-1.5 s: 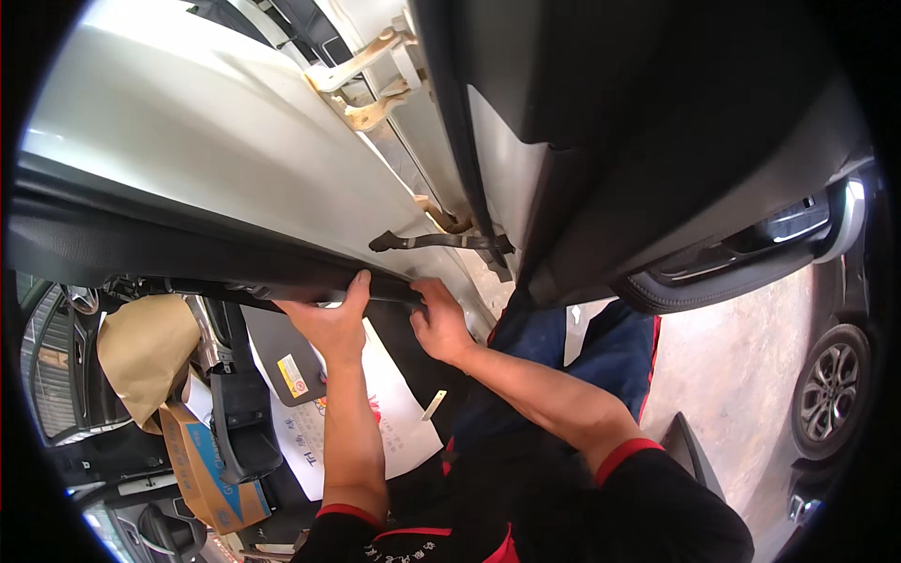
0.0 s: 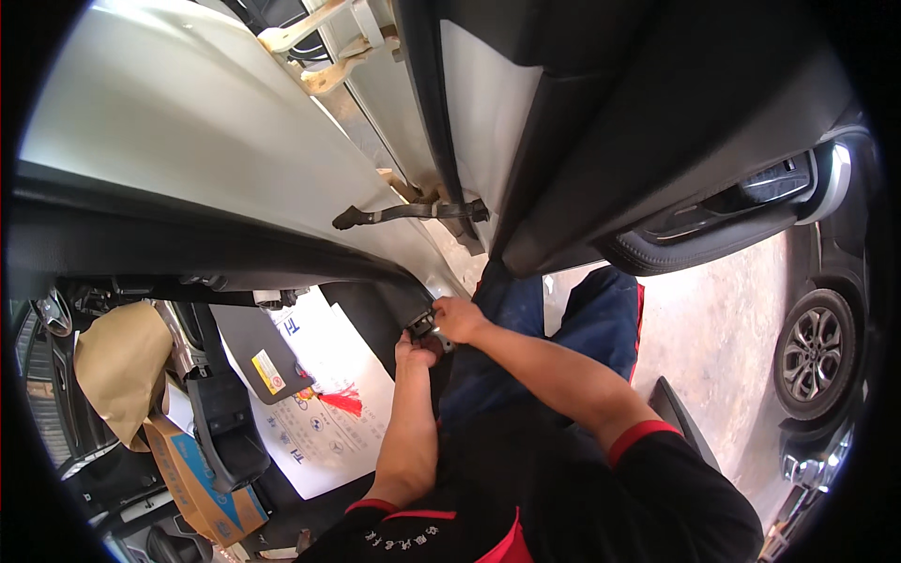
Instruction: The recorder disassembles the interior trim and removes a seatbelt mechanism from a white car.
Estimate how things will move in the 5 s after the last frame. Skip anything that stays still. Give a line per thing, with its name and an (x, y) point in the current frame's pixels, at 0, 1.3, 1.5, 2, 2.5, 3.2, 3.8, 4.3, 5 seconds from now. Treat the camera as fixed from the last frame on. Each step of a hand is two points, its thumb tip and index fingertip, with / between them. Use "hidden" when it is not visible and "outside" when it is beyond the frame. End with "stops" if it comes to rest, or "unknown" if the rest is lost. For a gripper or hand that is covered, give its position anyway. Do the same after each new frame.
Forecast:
long black pillar trim panel: (253, 262) (244, 278) (241, 274) (242, 274) (242, 272) (239, 273) (240, 275) (234, 265) (261, 266)
left hand: (404, 332)/(417, 320) (395, 336)/(409, 330) (373, 301)/(352, 297) (369, 254)/(314, 247) (366, 257)/(317, 247) (360, 269)/(310, 256) (353, 284)/(315, 266) (307, 273)/(318, 252) (386, 293)/(375, 288)
right hand: (436, 313)/(435, 308) (411, 331)/(418, 321) (411, 333)/(417, 321) (410, 322)/(412, 316) (409, 322)/(410, 324) (408, 321)/(408, 320) (411, 321)/(412, 318) (412, 324)/(416, 315) (430, 369)/(424, 361)

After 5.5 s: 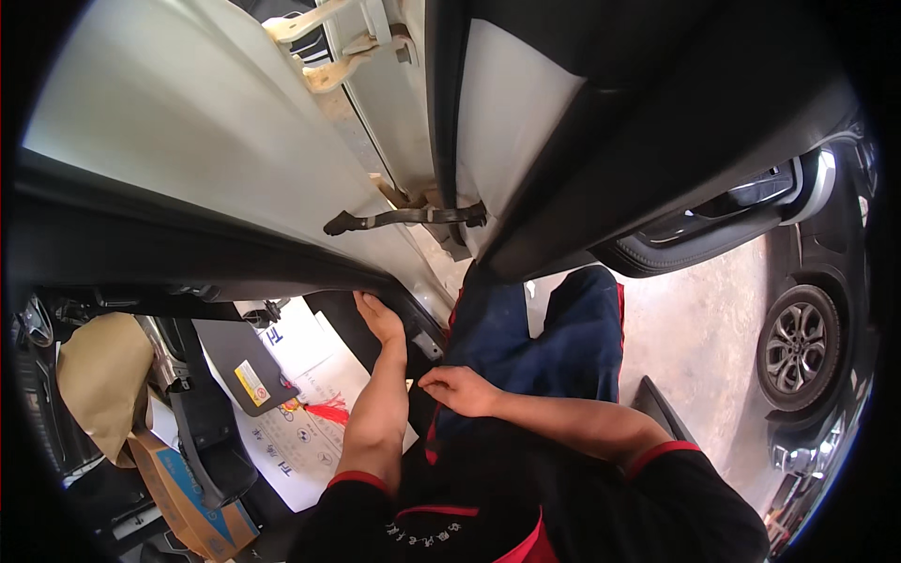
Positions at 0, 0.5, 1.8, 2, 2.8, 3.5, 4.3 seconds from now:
long black pillar trim panel: (232, 272) (247, 244) (369, 205) (372, 206) (275, 117) stops
left hand: (366, 295)/(352, 290) (372, 300)/(355, 295) (406, 309)/(387, 308) (402, 274)/(357, 282) (529, 358)/(519, 365) (655, 352)/(646, 358) (569, 377)/(559, 381)
right hand: (430, 389)/(422, 384) (437, 391)/(429, 384) (455, 296)/(442, 291) (484, 313)/(471, 306) (591, 332)/(581, 330) (395, 266)/(396, 265) (405, 276)/(403, 273)

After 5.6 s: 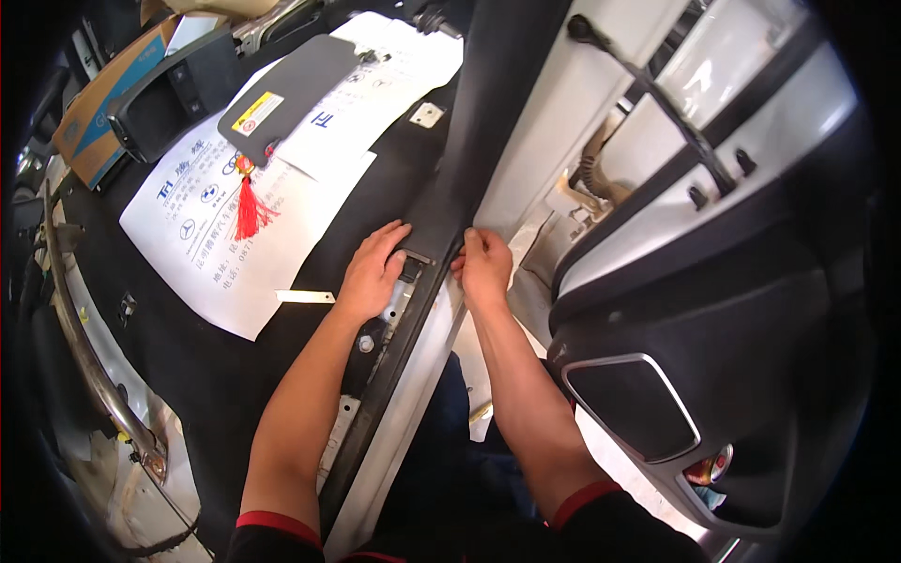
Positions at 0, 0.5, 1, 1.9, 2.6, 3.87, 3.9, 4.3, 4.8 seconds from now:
long black pillar trim panel: (487, 77) (477, 77) (480, 75) (500, 55) (502, 49) (514, 48) stops
right hand: (470, 231)/(464, 236) (467, 219)/(464, 222) (477, 207)/(476, 207) (489, 183)/(494, 176) (498, 165)/(501, 163) (509, 224)/(508, 210) (507, 226)/(508, 210) (491, 228)/(506, 199) (474, 258)/(477, 243)

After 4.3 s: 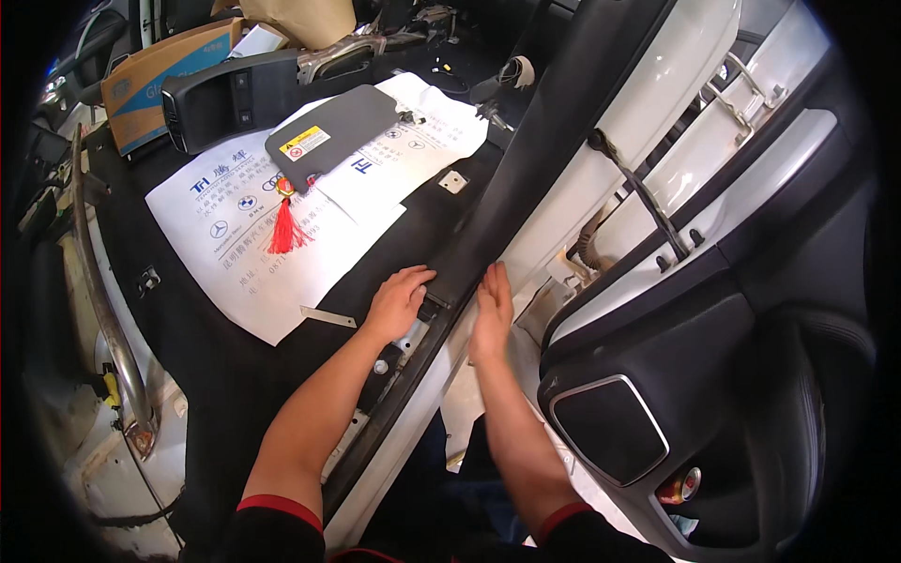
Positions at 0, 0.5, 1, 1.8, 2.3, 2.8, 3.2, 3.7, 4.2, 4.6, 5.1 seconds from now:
long black pillar trim panel: (542, 141) (542, 140) (547, 133) (556, 123) stops
left hand: (422, 289)/(431, 274) (428, 295)/(430, 274) (430, 295)/(430, 271) (431, 292)/(432, 273) (431, 291)/(431, 271) (431, 292)/(432, 273) (435, 299)/(435, 278) (453, 311)/(442, 277) (442, 434)/(429, 411) outside outside
right hand: (498, 286)/(513, 264) (478, 311)/(481, 299) (460, 288)/(468, 297) (447, 94)/(426, 23) unknown

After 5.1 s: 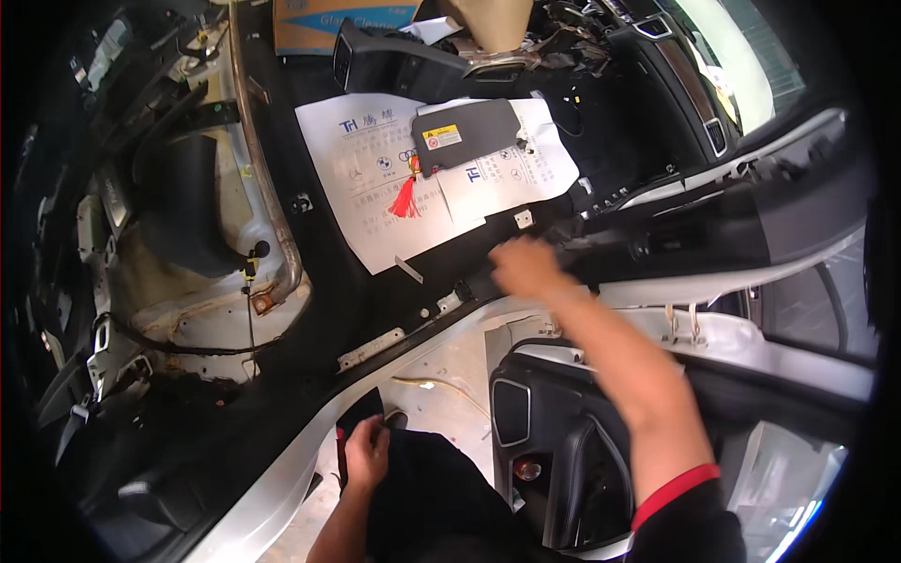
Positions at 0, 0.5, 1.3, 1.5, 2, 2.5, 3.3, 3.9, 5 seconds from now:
seat belt with black anchor end and bolt: (560, 236) (569, 241) (521, 253) (516, 253) (480, 236) (401, 244) (399, 252) (455, 232) (412, 255)
left hand: (384, 433)/(379, 421) (353, 390)/(349, 381) (394, 374)/(391, 368) (426, 349)/(422, 343) (432, 291)/(425, 283) (393, 249)/(400, 258) (385, 255)/(393, 257) (390, 301)/(389, 302) (390, 254)/(410, 257)
right hand: (501, 281)/(501, 267) (590, 239)/(588, 237) (535, 255)/(524, 244) (525, 261)/(518, 246) (483, 243)/(479, 230) (400, 241)/(404, 236) (400, 251)/(405, 246) (455, 241)/(459, 225) (414, 251)/(412, 238)

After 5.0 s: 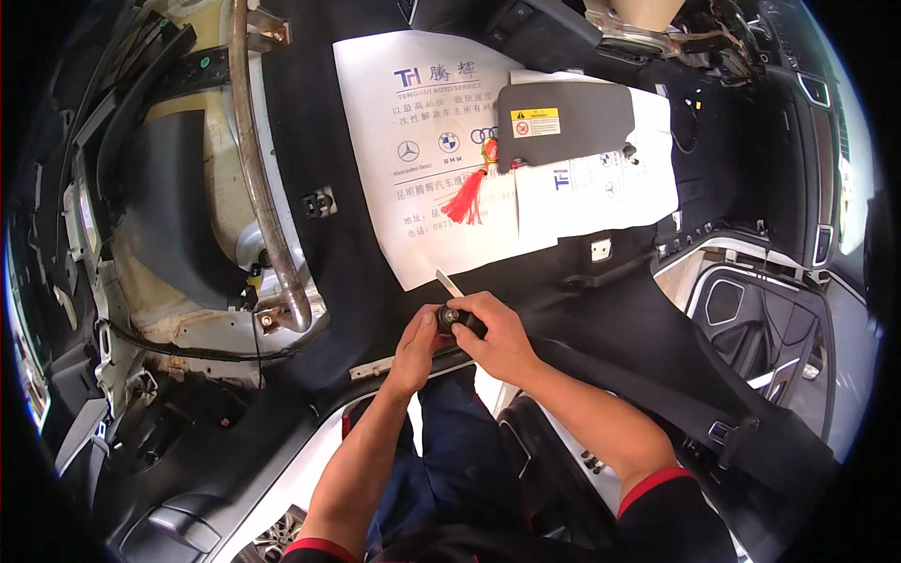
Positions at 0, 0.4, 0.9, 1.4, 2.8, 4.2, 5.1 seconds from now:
seat belt with black anchor end and bolt: (455, 320) (456, 326) (456, 327) (465, 325) (442, 353) (438, 486) (440, 495)
left hand: (427, 310)/(452, 312) (437, 316)/(452, 316) (434, 312)/(453, 328) (442, 316)/(457, 329) (423, 342)/(436, 351) (430, 491)/(409, 477) (429, 496)/(405, 468)
right hand: (458, 328)/(459, 307) (457, 332)/(456, 313) (456, 334)/(457, 314) (464, 330)/(466, 313) (434, 364)/(437, 343) (443, 478)/(447, 464) (507, 489)/(503, 467)

